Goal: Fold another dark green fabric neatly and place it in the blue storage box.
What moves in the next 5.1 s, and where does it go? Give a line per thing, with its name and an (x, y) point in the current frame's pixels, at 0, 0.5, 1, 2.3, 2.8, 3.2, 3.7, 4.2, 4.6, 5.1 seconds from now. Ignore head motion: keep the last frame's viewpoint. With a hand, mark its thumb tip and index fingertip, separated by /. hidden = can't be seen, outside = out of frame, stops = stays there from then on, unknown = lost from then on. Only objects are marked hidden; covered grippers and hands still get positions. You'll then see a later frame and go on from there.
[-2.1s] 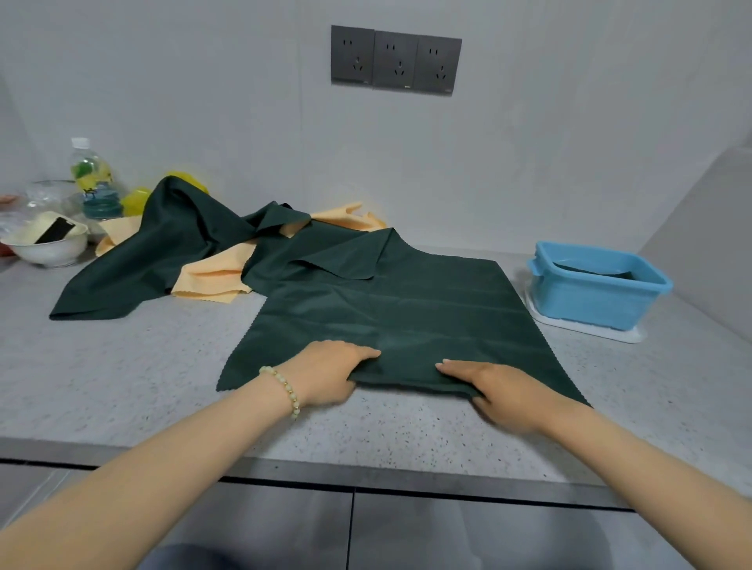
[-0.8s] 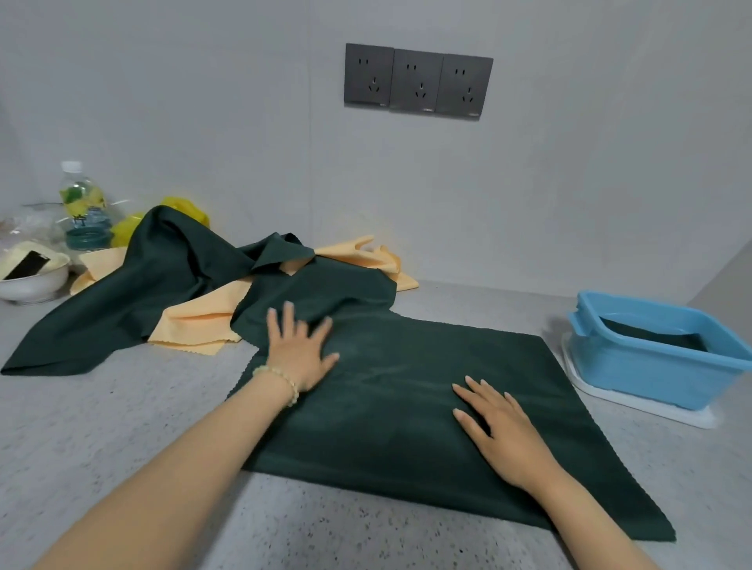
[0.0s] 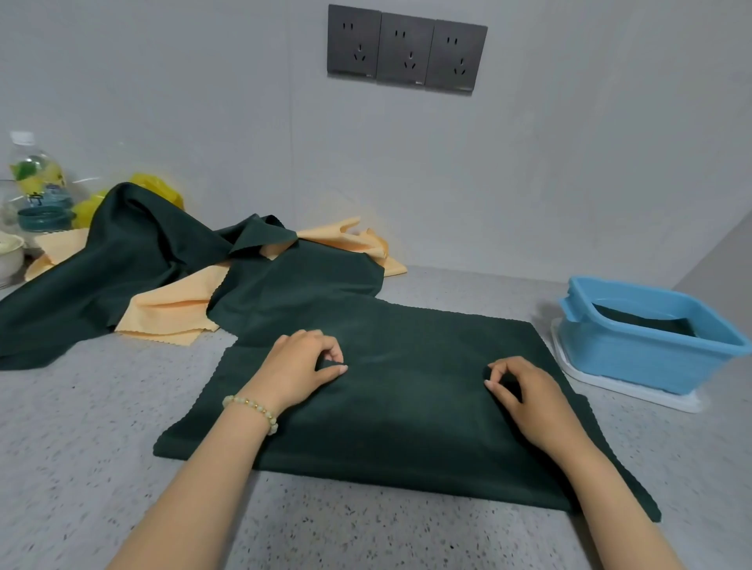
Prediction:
dark green fabric: (411, 394) (413, 391) (416, 392) (403, 398) (410, 399) (408, 398) (414, 417) (408, 430) stops
left hand: (348, 362)/(340, 362) (351, 362)/(343, 363) (367, 374)/(367, 355) (309, 386)/(297, 351) (365, 313)/(361, 287) (364, 298)/(357, 297) (341, 353)/(344, 350) (331, 459)/(352, 434) (326, 505)/(351, 439) (406, 391)/(399, 351)
right hand: (486, 386)/(493, 392) (484, 386)/(490, 392) (488, 386)/(495, 391) (536, 418)/(545, 387) (476, 322)/(473, 297) (479, 313)/(484, 315) (522, 384)/(519, 377) (556, 491)/(533, 460) (555, 506)/(527, 473) (428, 383)/(420, 354)

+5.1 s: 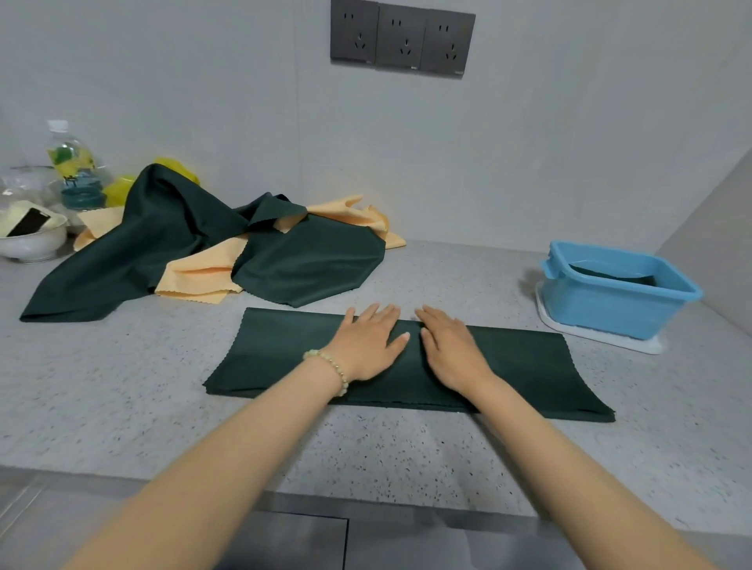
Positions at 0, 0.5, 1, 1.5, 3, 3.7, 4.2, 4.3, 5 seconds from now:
dark green fabric: (409, 368) (398, 366) (405, 363) (398, 358) (456, 375) (452, 321) (450, 320) (450, 318) (447, 323)
left hand: (404, 334)/(399, 304) (362, 343)/(357, 313) (320, 334)/(311, 307) (381, 349)/(390, 330) (381, 418)/(409, 397) (411, 339)/(397, 362) (415, 329)/(396, 335) (422, 316)/(411, 304) (434, 348)/(429, 315)
right hand: (424, 328)/(417, 306) (426, 350)/(432, 325) (499, 349)/(510, 327) (392, 395)/(383, 378) (515, 420)/(492, 402) (499, 348)/(509, 361) (500, 339)/(513, 349) (493, 328)/(497, 329) (470, 351)/(481, 322)

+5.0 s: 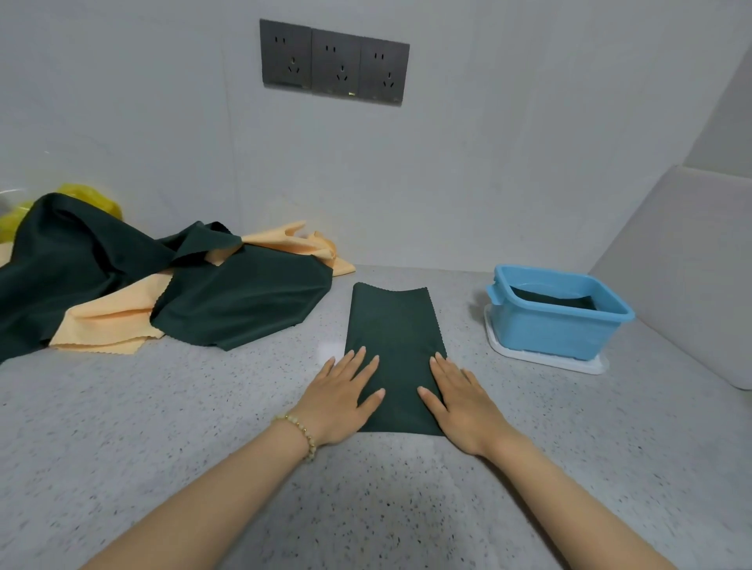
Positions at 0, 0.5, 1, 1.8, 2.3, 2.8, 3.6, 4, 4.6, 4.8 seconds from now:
dark green fabric: (396, 358) (393, 399) (395, 394) (393, 393) (388, 367) (387, 369) (389, 371) (392, 406) (390, 414) (390, 407)
left hand: (382, 388)/(378, 350) (366, 509)/(365, 390) (347, 464)/(363, 387) (352, 400)/(360, 404) (349, 373)/(331, 392) (351, 370)/(329, 369) (377, 357)/(366, 325) (394, 428)/(381, 364) (357, 474)/(357, 397) (342, 454)/(353, 396)
right hand: (420, 387)/(431, 353) (438, 500)/(438, 400) (456, 478)/(435, 404) (442, 420)/(420, 414) (434, 369)/(441, 382) (435, 368)/(450, 365) (402, 355)/(411, 330) (417, 392)/(412, 361) (444, 478)/(429, 408) (450, 456)/(428, 407)

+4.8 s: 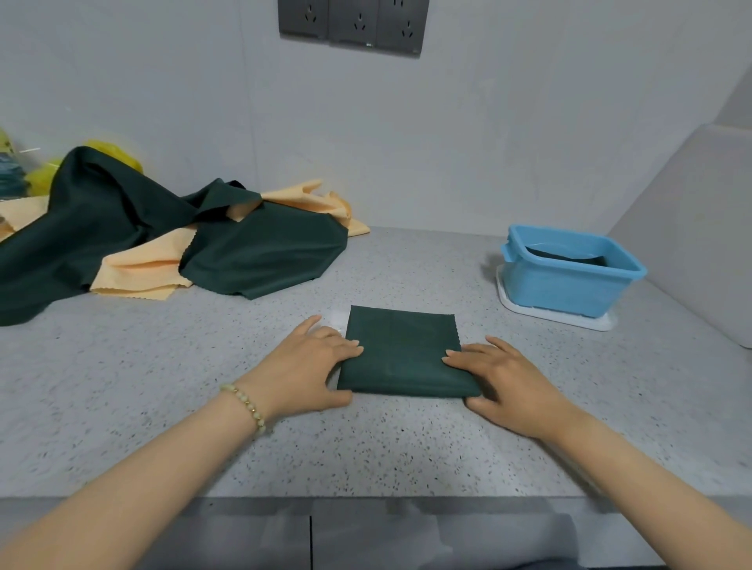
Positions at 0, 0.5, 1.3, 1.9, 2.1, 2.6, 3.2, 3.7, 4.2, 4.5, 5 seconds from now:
dark green fabric: (404, 351) (407, 324) (396, 326) (393, 327) (399, 330) (404, 320) (414, 299) (493, 250) (571, 236) (567, 254) (571, 263)
left hand: (360, 390)/(369, 341) (362, 328)/(350, 348) (363, 322)/(362, 284) (381, 321)/(381, 293) (380, 322)/(381, 295) (375, 311)/(374, 306) (395, 263)/(395, 286) (476, 207)/(464, 211) (538, 228)/(525, 199) (525, 246)/(529, 232) (550, 252)/(509, 266)
right hand: (459, 395)/(440, 353) (448, 345)/(463, 360) (388, 319)/(389, 297) (392, 326)/(396, 298) (413, 329)/(418, 300) (462, 308)/(471, 301) (407, 291)/(406, 294) (499, 287)/(495, 284) (611, 246)/(609, 224) (608, 260)/(602, 261) (601, 251)/(593, 271)

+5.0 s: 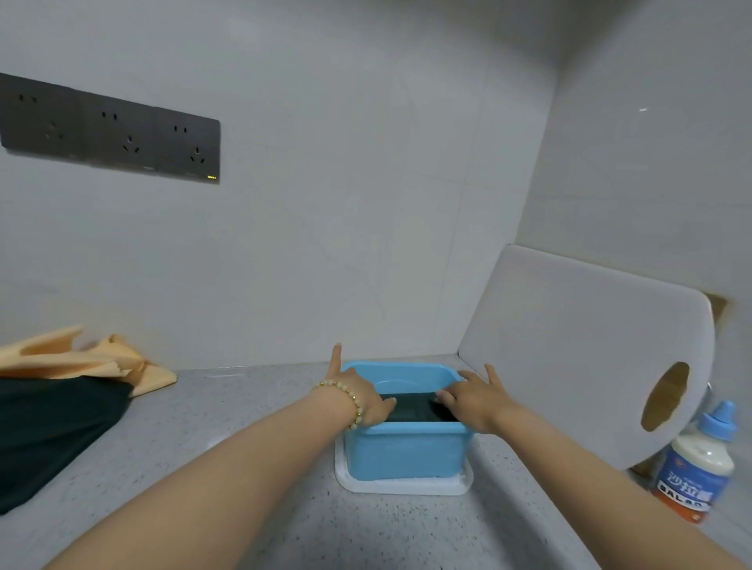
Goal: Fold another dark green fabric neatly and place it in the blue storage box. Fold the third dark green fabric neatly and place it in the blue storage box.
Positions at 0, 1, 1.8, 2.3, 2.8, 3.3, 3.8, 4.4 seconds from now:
dark green fabric: (47, 429) (47, 429) (140, 499) outside (137, 569) (194, 498) (135, 564) outside
left hand: (388, 395)/(349, 416) (5, 498)/outside outside outside outside outside outside outside/(39, 509)
right hand: (442, 386)/(442, 406) (149, 443)/(147, 432) (169, 472)/(185, 451) outside (101, 496)/(107, 523) (148, 345)/(156, 347) (136, 495)/(112, 524) (242, 526)/(257, 500)

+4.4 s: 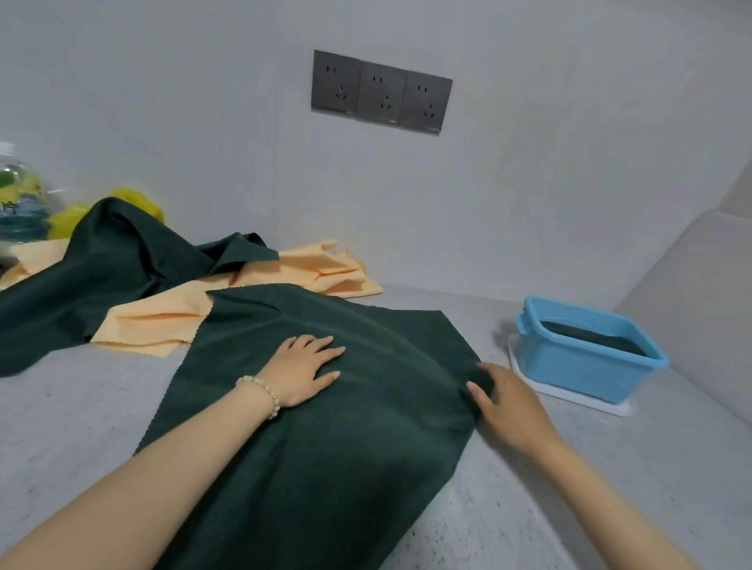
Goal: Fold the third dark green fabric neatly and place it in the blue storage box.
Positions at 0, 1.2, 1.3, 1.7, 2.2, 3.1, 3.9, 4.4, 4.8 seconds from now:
dark green fabric: (329, 417) (302, 423) (299, 425) (270, 394) (276, 399) (347, 457) (373, 487) (368, 412) (367, 412)
left hand: (341, 367)/(344, 340) (455, 457)/(446, 410) (442, 435)/(443, 411) (321, 376)/(318, 357) (326, 374)/(324, 358) outside/(390, 498) (290, 534)/(236, 538) (320, 396)/(307, 397) (310, 394)/(298, 398)
right hand: (469, 380)/(472, 370) (482, 364)/(478, 353) (488, 361)/(484, 350) (388, 376)/(395, 349) (412, 379)/(419, 385) outside/(402, 517) (493, 549)/(528, 542) (433, 404)/(443, 410) (437, 407)/(445, 414)

